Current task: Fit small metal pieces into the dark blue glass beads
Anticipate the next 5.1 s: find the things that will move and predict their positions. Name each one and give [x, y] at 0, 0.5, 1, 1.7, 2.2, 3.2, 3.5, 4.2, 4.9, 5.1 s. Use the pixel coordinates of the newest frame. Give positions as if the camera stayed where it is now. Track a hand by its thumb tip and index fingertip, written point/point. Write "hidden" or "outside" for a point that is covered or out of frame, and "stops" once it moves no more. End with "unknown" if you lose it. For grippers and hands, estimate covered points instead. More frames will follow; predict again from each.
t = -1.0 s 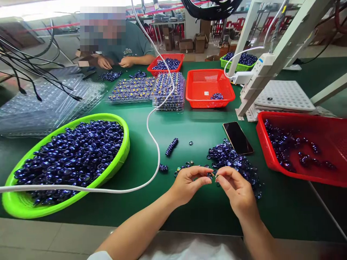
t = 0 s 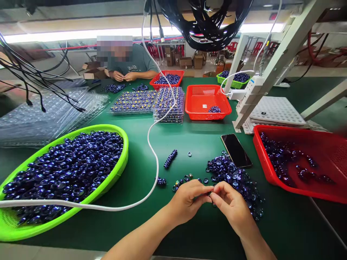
dark blue bead with metal insert: [210, 194] [208, 192] [205, 193] [206, 194] [207, 196] [208, 188] [209, 196] [210, 197] [207, 198] [204, 198]
left hand: [211, 198]/[218, 188] [209, 189]/[213, 184] [207, 188]/[208, 186] [206, 189]/[212, 186] [210, 192]/[215, 189] [209, 186]/[206, 183] [207, 185]/[207, 184] [209, 188]/[209, 186] [205, 186]/[207, 184] [205, 184]/[206, 183]
right hand: [212, 191]/[214, 196] [212, 194]/[209, 192] [211, 194]/[209, 196] [212, 194]/[205, 189] [212, 191]/[208, 192] [211, 191]/[212, 190] [213, 197]/[209, 195] [215, 198]/[212, 194] [215, 200]/[209, 200] [212, 201]/[205, 199]

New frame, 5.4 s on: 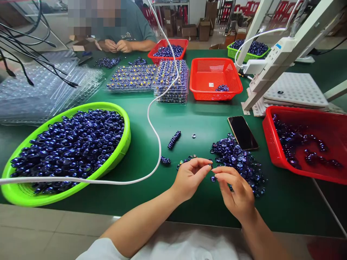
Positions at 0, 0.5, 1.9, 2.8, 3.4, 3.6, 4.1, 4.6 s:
dark blue bead with metal insert: [213, 178] [215, 175] [217, 178] [211, 172] [201, 161] [210, 173] [205, 165] [211, 171]
left hand: [211, 167]/[212, 164] [214, 172]/[215, 168] [214, 175]/[217, 175] [210, 169]/[211, 168] [203, 159]/[203, 157] [211, 170]/[211, 167] [209, 164]/[208, 162] [212, 169]/[212, 164]
right hand: [220, 180]/[215, 178] [221, 177]/[219, 175] [220, 175]/[217, 176] [218, 171]/[214, 170] [215, 158]/[213, 159] [222, 168]/[218, 165] [218, 174]/[213, 168] [218, 175]/[215, 170]

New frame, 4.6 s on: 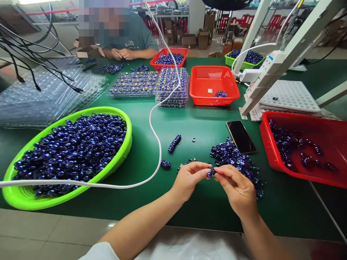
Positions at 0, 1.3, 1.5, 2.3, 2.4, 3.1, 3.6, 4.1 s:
dark blue bead with metal insert: [210, 173] [214, 176] [215, 176] [217, 177] [216, 174] [213, 179] [212, 183] [190, 182]
left hand: [212, 172]/[211, 167] [210, 175]/[216, 171] [210, 177]/[218, 172] [214, 178]/[218, 171] [215, 180]/[217, 169] [214, 176]/[212, 177] [219, 191]/[220, 181] [196, 193]/[194, 173]
right hand: [217, 178]/[215, 172] [217, 177]/[215, 174] [218, 177]/[216, 173] [219, 177]/[214, 171] [220, 177]/[215, 171] [215, 181]/[211, 174] [214, 186]/[210, 183] [209, 188]/[203, 173]

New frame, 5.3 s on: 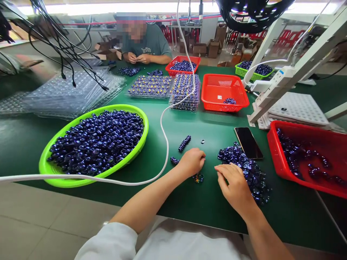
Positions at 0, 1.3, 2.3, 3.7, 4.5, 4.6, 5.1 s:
left hand: [205, 160]/[207, 160] [221, 168]/[217, 167] [210, 159]/[211, 147] [217, 172]/[216, 166] [223, 176]/[225, 170] [226, 178]/[227, 172] [223, 178]/[227, 173]
right hand: [221, 173]/[214, 169] [228, 175]/[227, 172] [226, 174]/[225, 175] [222, 181]/[218, 180] [231, 176]/[229, 177] [230, 176]/[229, 178] [226, 175]/[226, 178]

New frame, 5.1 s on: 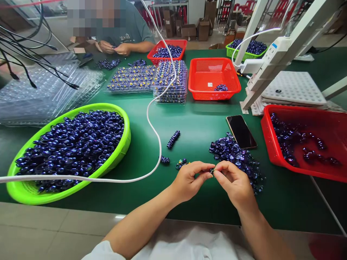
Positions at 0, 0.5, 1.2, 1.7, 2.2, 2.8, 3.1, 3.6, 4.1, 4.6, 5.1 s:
dark blue bead with metal insert: [212, 171] [210, 172] [202, 173] [206, 174] [209, 175] [207, 177] [208, 174] [207, 174] [211, 175] [211, 175] [206, 169]
left hand: [212, 175]/[216, 168] [211, 176]/[217, 167] [205, 169]/[206, 167] [207, 171]/[212, 167] [209, 171]/[212, 169] [209, 170]/[210, 165] [210, 171]/[210, 167] [208, 172]/[211, 169] [210, 173]/[211, 170] [210, 174]/[212, 171] [205, 168]/[207, 164]
right hand: [216, 171]/[216, 174] [212, 170]/[215, 173] [211, 176]/[211, 171] [211, 172]/[209, 173] [213, 171]/[211, 170] [216, 178]/[209, 174] [217, 175]/[210, 172] [215, 175]/[209, 171] [214, 174]/[211, 173] [215, 171]/[211, 172] [224, 173]/[221, 171]

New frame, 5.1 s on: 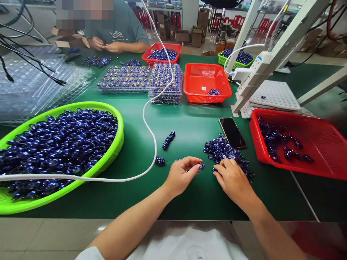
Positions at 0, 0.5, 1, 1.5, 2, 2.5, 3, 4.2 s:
dark blue bead with metal insert: [201, 168] [200, 166] [198, 165] [199, 167] [201, 168] [206, 169] [206, 175] [203, 170]
dark blue bead cap: hidden hidden [208, 163] [203, 164] [202, 164] [206, 165] [206, 171] hidden
left hand: [201, 167]/[202, 163] [200, 166]/[202, 162] [201, 165]/[201, 162] [202, 165]/[200, 161] [203, 167]/[202, 163] [203, 170]/[209, 164] [203, 172]/[208, 171] [210, 181]/[206, 162]
right hand: [217, 171]/[214, 170] [216, 172]/[216, 175] [209, 167]/[209, 163] [208, 170]/[204, 164] [206, 170]/[204, 166] [209, 169]/[205, 166] [206, 173]/[202, 167] [207, 173]/[203, 170]

